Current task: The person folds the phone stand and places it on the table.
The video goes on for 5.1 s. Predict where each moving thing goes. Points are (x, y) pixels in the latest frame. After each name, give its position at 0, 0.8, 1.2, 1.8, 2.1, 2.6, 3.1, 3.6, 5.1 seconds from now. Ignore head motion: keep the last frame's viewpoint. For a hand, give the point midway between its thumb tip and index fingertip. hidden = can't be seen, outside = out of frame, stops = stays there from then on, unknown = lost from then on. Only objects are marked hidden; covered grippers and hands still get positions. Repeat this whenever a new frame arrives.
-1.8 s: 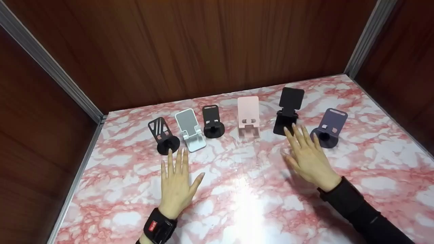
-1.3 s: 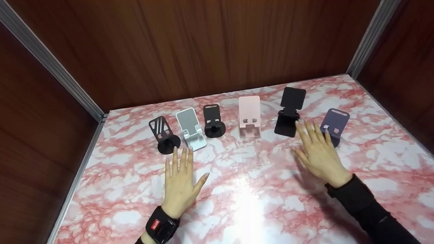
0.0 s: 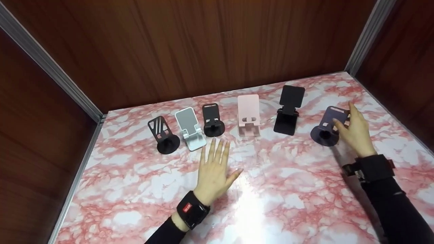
purple phone stand: (330, 126) (329, 126) (323, 130) (301, 132) (286, 136) (269, 139) (259, 143) (255, 143) (250, 140)
right hand: (346, 108) (342, 113) (335, 115) (312, 118) (295, 122) (278, 126) (267, 131) (266, 133) (266, 134)

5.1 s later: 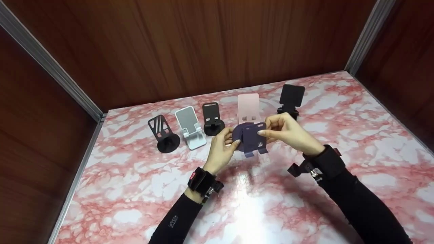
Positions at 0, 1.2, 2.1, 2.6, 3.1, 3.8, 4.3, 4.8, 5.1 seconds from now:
right hand: (266, 133) (264, 138) (263, 138) (262, 134) (258, 129) (257, 132) (254, 136) stops

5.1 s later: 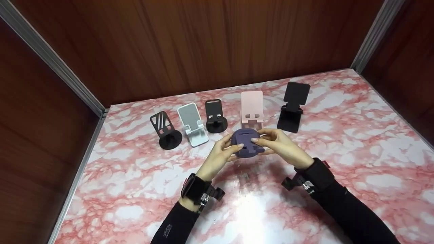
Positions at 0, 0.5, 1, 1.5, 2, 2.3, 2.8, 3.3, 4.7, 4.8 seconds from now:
purple phone stand: (247, 143) (247, 143) (248, 143) (248, 145) (248, 146) (248, 147) (249, 146) (253, 145) (291, 145) (296, 143)
right hand: (256, 136) (256, 136) (256, 137) (256, 139) (255, 141) (255, 141) (255, 140) (258, 137) (297, 139) (302, 137)

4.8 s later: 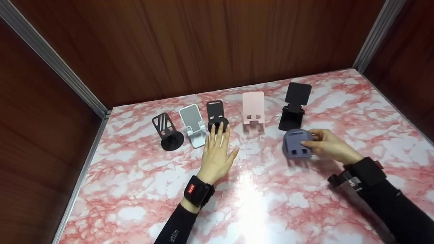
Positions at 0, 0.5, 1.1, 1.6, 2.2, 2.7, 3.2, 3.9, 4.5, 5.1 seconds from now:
purple phone stand: (298, 144) (316, 133) (325, 129) (325, 129) stops
right hand: (304, 138) (321, 129) (334, 120) (336, 120) (335, 119) (332, 115) (322, 105) (312, 93) (306, 96) (306, 96)

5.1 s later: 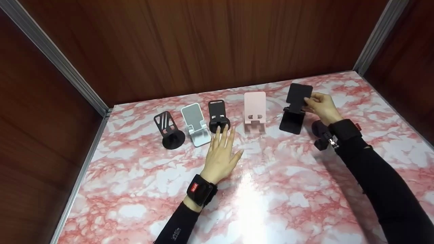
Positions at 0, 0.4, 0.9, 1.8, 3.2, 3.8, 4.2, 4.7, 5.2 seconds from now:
black phone stand with rectangular base: (296, 108) (295, 110) (296, 109) (279, 122) (257, 134) stops
right hand: (307, 97) (308, 97) (308, 95) (292, 107) (267, 116) (263, 117) (263, 117) (264, 114) (263, 113)

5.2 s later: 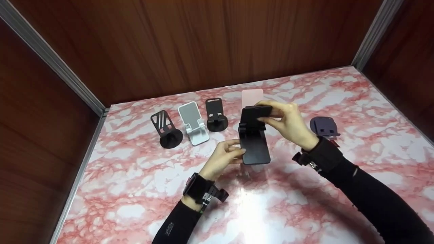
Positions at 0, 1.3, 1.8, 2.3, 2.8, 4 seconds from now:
black phone stand with rectangular base: (254, 134) (249, 138) (247, 136) (243, 131) (242, 132) (245, 134)
left hand: (249, 144) (239, 137) (242, 136) (238, 131) (236, 131) (238, 135)
right hand: (261, 111) (256, 132) (252, 134) (261, 119) (257, 128) (260, 135)

